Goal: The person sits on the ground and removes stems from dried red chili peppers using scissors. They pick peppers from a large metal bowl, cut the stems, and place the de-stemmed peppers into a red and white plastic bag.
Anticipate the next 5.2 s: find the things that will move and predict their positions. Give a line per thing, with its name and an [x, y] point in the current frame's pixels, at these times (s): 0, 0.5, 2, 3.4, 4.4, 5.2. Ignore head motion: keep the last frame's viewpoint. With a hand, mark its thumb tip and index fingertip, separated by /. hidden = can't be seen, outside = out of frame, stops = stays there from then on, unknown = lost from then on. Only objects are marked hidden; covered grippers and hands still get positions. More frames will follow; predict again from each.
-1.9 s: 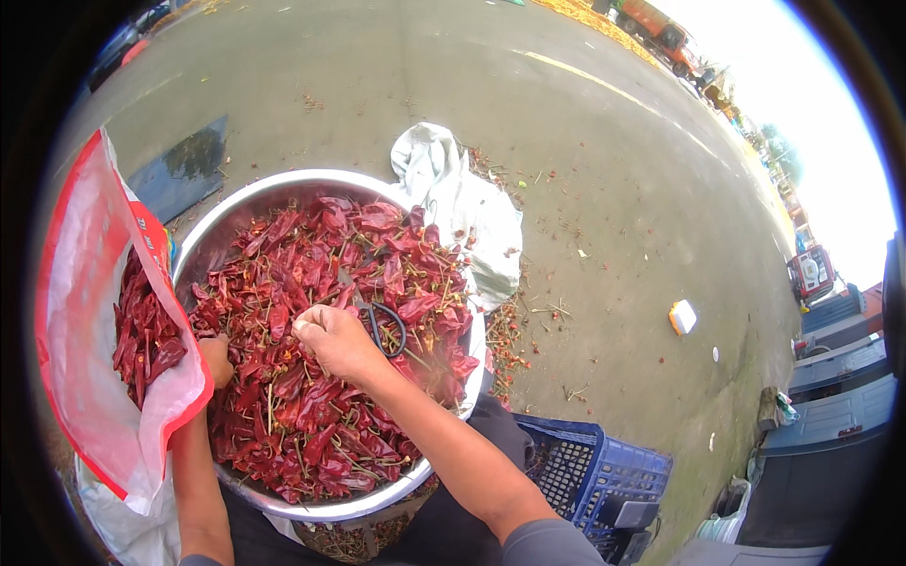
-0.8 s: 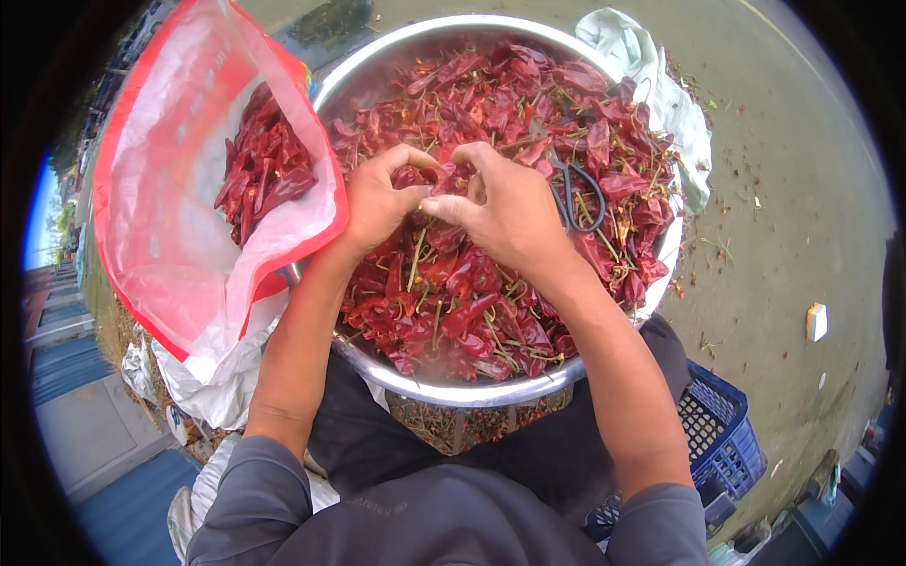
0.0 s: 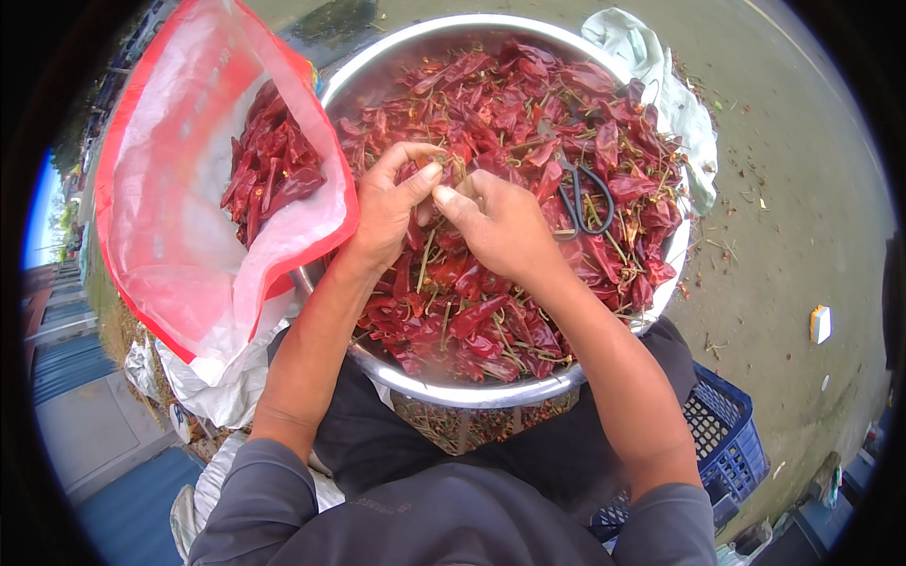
left hand: [443, 170]/[446, 155] [472, 215]/[478, 207] [440, 114]/[442, 104] [455, 202]/[457, 188] [442, 199]/[440, 195] [440, 199]/[441, 192]
right hand: [444, 193]/[468, 202] [471, 194]/[497, 198] [571, 124]/[555, 132] [453, 180]/[484, 193] [456, 188]/[478, 199] [450, 185]/[468, 209]

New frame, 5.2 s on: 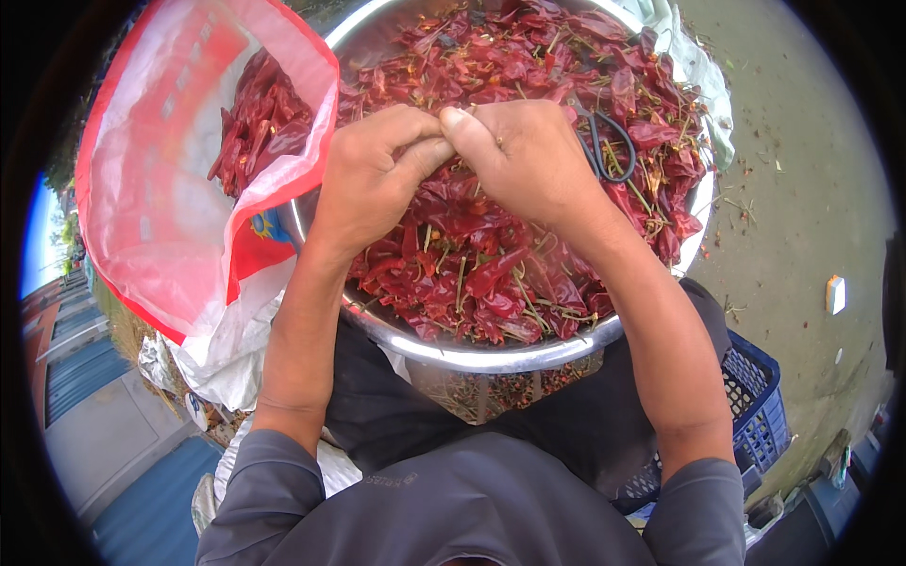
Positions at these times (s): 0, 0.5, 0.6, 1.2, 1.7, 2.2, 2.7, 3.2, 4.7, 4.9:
left hand: [445, 145]/[445, 137] [441, 128]/[445, 116] [434, 125]/[436, 111] [394, 113]/[393, 97] [430, 135]/[421, 116] [442, 148]/[445, 133] [433, 132]/[437, 124] [402, 121]/[403, 97] [440, 139]/[438, 124] [440, 141]/[440, 126]
right hand: [455, 128]/[477, 155] [470, 99]/[467, 149] [475, 90]/[472, 143] [597, 81]/[592, 60] [478, 129]/[498, 133] [448, 140]/[473, 147] [485, 82]/[480, 134] [490, 148]/[492, 132] [445, 161]/[473, 168] [442, 151]/[473, 160]

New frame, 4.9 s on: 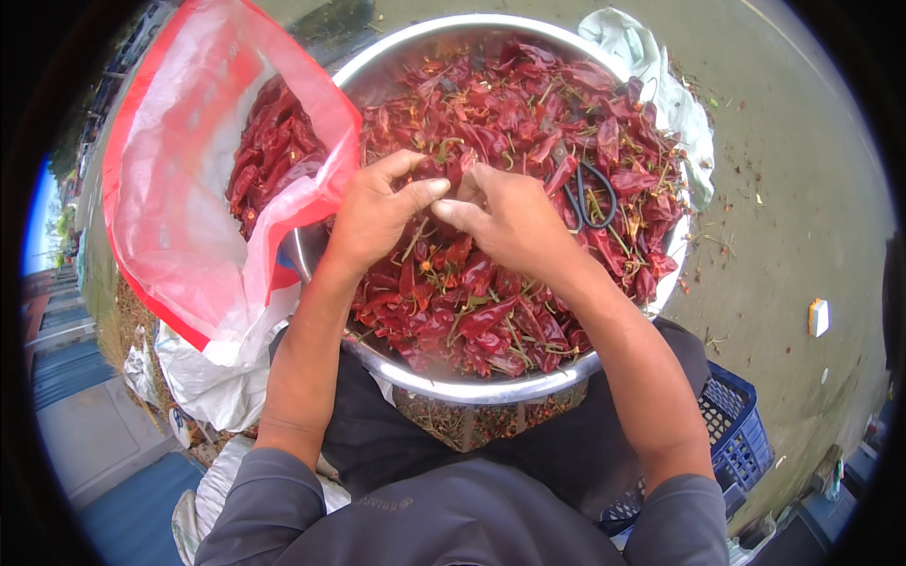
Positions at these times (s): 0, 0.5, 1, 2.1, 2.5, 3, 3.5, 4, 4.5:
small handful of dried red chili peppers: hidden hidden hidden hidden [400, 199] [415, 199] [398, 182] [411, 178] [445, 191]
left hand: [443, 187]/[444, 172] [450, 215]/[450, 196] [449, 218]/[450, 208] [424, 211]/[433, 192] [406, 208]/[404, 198] [421, 211]/[432, 188] [420, 182]/[414, 177] [444, 185]/[435, 161] [458, 224]/[449, 170]
right hand: [446, 197]/[471, 205] [455, 172]/[478, 208] [457, 197]/[480, 211] [457, 167]/[464, 208] [618, 101]/[592, 136] [460, 237]/[463, 220] [463, 210]/[474, 207] [449, 197]/[461, 192] [461, 196]/[477, 200]

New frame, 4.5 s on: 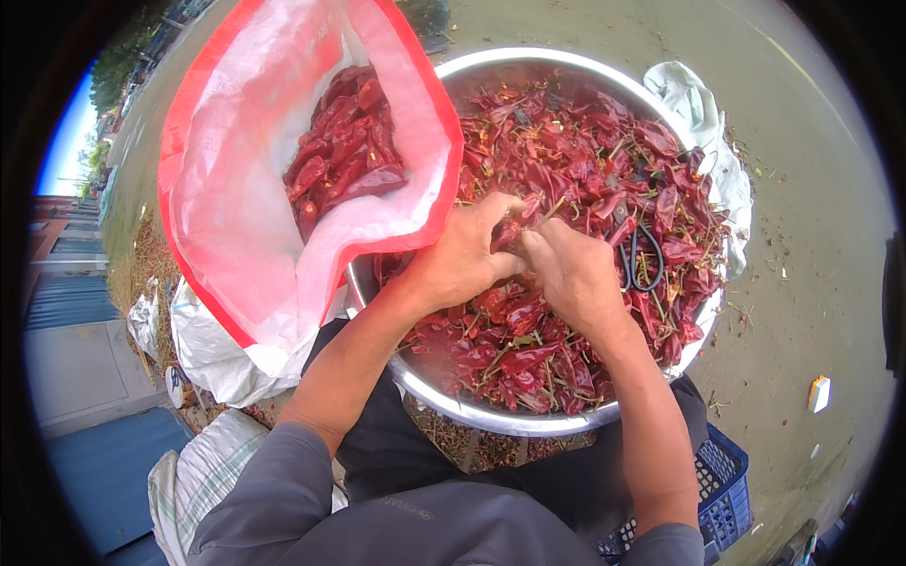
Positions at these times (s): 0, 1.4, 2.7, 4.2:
red and white plastic bag: [300, 173] [300, 173] [210, 217] [215, 216]
small handful of dried red chili peppers: [510, 229] [539, 265] hidden hidden
left hand: [516, 264]/[517, 210] [559, 299]/[562, 261] [93, 194]/[79, 182] [455, 233]/[444, 217]
right hand: [527, 240]/[539, 245] [688, 179]/[667, 187] [243, 78]/[272, 110] [598, 209]/[603, 240]

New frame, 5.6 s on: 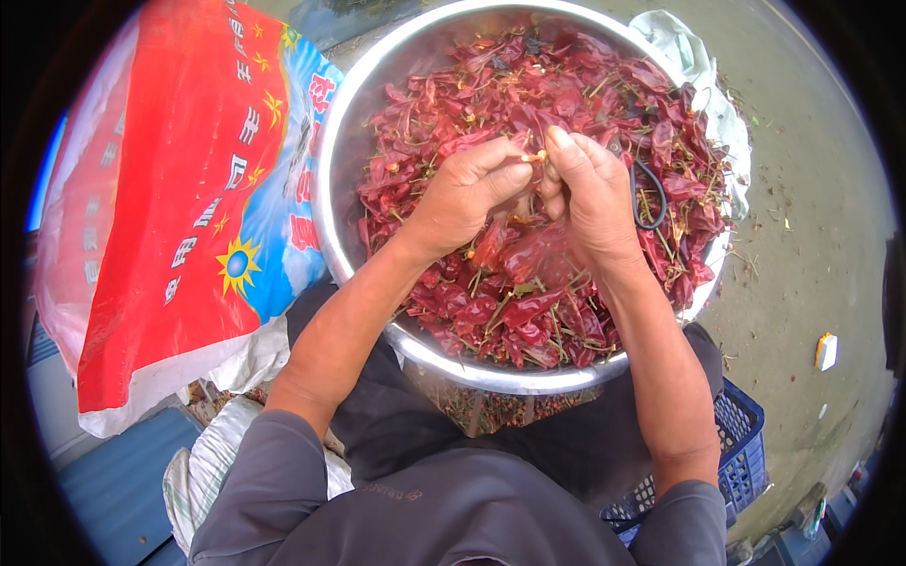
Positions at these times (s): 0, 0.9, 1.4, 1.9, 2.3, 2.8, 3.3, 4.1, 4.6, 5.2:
handful of dried red chili peppers: [510, 167] [423, 100] [486, 168] [483, 156] [502, 179] [503, 186] [456, 146] [419, 93] [494, 198] [480, 188]
left hand: [518, 165]/[528, 171] [432, 108]/[425, 99] [504, 187]/[504, 162] [506, 154]/[507, 154] [528, 203]/[527, 179] [529, 207]/[531, 189] [470, 132]/[472, 118] [437, 106]/[423, 90] [514, 211]/[516, 177] [522, 198]/[515, 182]
right hand: [567, 130]/[558, 162] [633, 116]/[620, 133] [532, 158]/[527, 193] [514, 180]/[523, 194] [526, 171]/[551, 200] [529, 183]/[549, 211] [664, 140]/[653, 174] [582, 144]/[578, 166] [515, 185]/[539, 212] [534, 162]/[529, 209]

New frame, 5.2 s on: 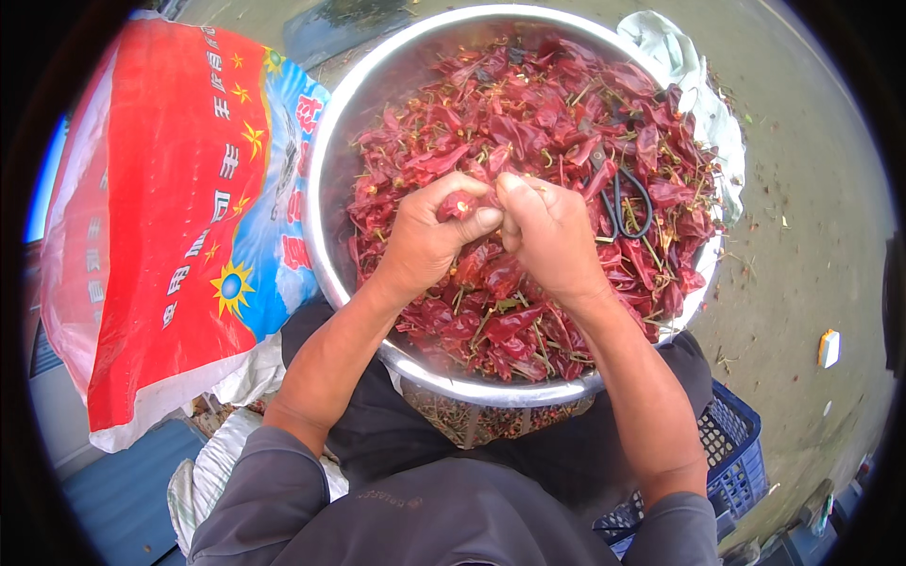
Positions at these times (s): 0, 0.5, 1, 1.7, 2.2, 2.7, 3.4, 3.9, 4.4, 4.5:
black-handled scissors: [619, 181] [619, 181] [619, 181] [619, 181] [619, 181] hidden hidden [595, 143] [509, 173] [507, 176]
handful of dried red chili peppers: [457, 207] [426, 108] [412, 117] [439, 231] [452, 212] [449, 217] [422, 197] [408, 191] [393, 180] [391, 181]
left hand: [499, 215]/[493, 198] [457, 122]/[445, 114] [436, 128]/[431, 110] [488, 210]/[499, 193] [496, 205]/[498, 194] [487, 198]/[496, 186] [444, 158]/[451, 143] [433, 153]/[438, 137] [414, 144]/[417, 127] [411, 141]/[414, 123]
right hand: [509, 178]/[506, 226] [631, 120]/[626, 141] [542, 149]/[537, 157] [499, 207]/[503, 191] [499, 192]/[518, 191] [605, 120]/[602, 139] [605, 204]/[608, 184] [617, 173]/[633, 138] [526, 216]/[537, 155] [526, 220]/[540, 152]

